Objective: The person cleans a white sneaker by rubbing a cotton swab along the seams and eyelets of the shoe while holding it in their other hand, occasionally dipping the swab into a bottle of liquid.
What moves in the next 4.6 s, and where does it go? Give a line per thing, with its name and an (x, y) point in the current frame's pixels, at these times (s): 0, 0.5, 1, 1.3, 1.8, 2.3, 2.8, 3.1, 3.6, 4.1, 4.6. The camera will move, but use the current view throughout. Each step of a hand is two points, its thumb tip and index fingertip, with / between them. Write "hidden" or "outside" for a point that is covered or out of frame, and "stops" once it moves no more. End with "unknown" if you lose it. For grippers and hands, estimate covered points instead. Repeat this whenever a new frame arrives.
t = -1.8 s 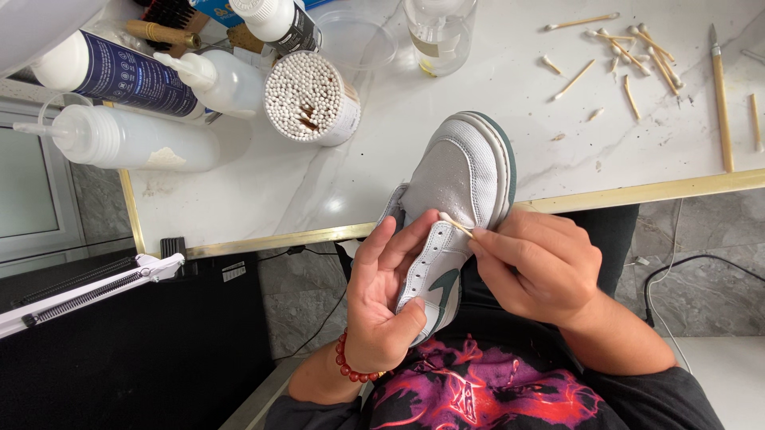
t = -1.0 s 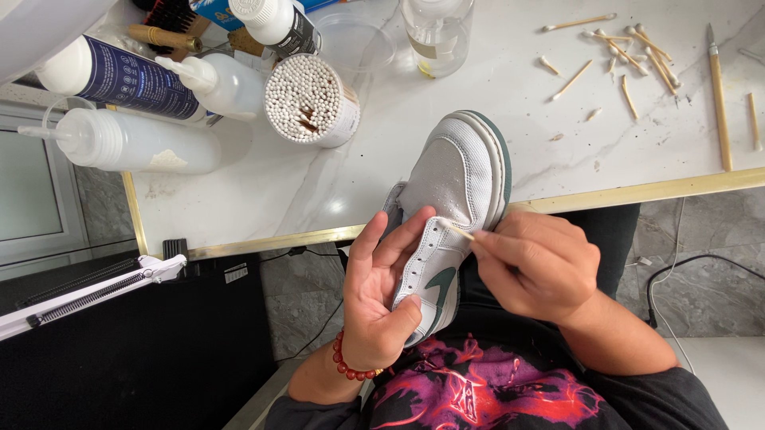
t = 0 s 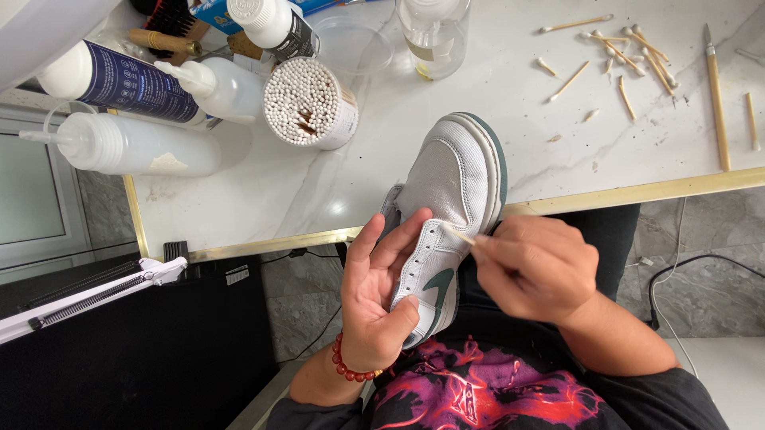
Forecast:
wooden cotton swab: (463, 236) (447, 250) (447, 230) (456, 202) (463, 214) (457, 218) (457, 222) (454, 215) (452, 227) (447, 234) (454, 225)
left hand: (413, 300)/(383, 213) (414, 300)/(383, 213) (411, 291)/(372, 199) (431, 313)/(383, 206) (413, 308)/(374, 209) (407, 307)/(368, 210) (410, 311)/(373, 215) stops
right hand: (475, 243)/(482, 243) (463, 252)/(467, 248) (461, 232)/(467, 231) (470, 210)/(476, 209) (471, 220)/(478, 215) (473, 227)/(477, 223) (471, 229)/(474, 227) (470, 232)/(472, 226) (469, 241)/(471, 234) stops

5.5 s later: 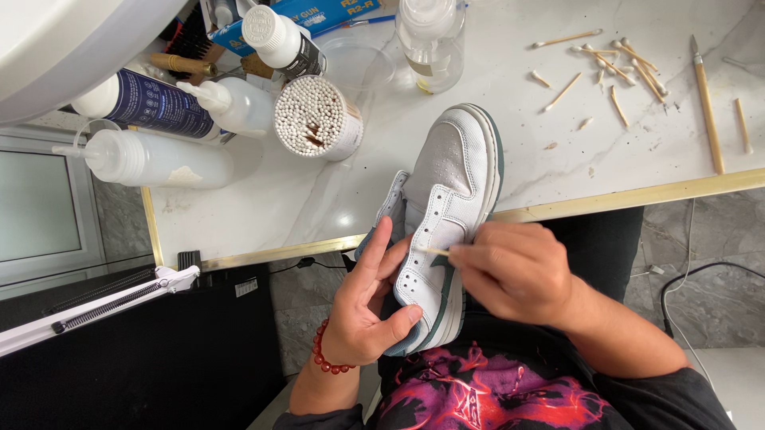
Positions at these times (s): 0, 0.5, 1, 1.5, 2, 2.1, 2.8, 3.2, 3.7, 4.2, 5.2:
wooden cotton swab: (439, 251) (440, 245) (444, 239) (448, 238) (441, 246) (440, 252) (439, 253) (439, 253) (439, 253) (441, 252) (438, 262)

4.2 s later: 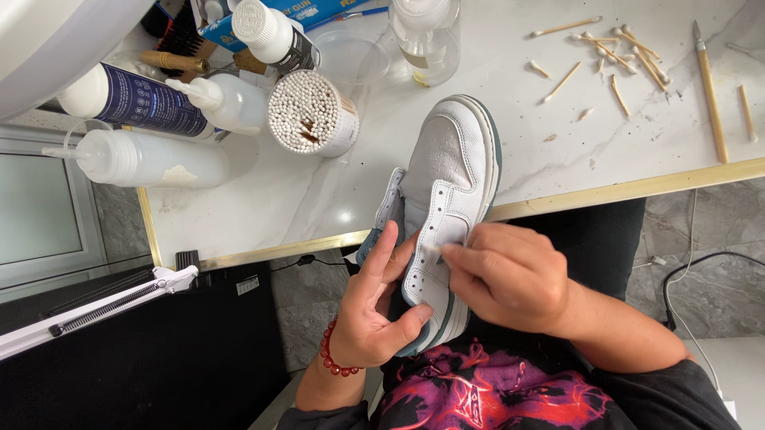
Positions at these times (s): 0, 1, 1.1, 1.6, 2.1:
wooden cotton swab: (438, 250) (435, 260) (453, 256) (443, 263) (437, 260)
left hand: (423, 312)/(392, 223) (419, 316)/(386, 231) (416, 321)/(379, 235) (417, 332)/(368, 252) (420, 335)/(367, 255)

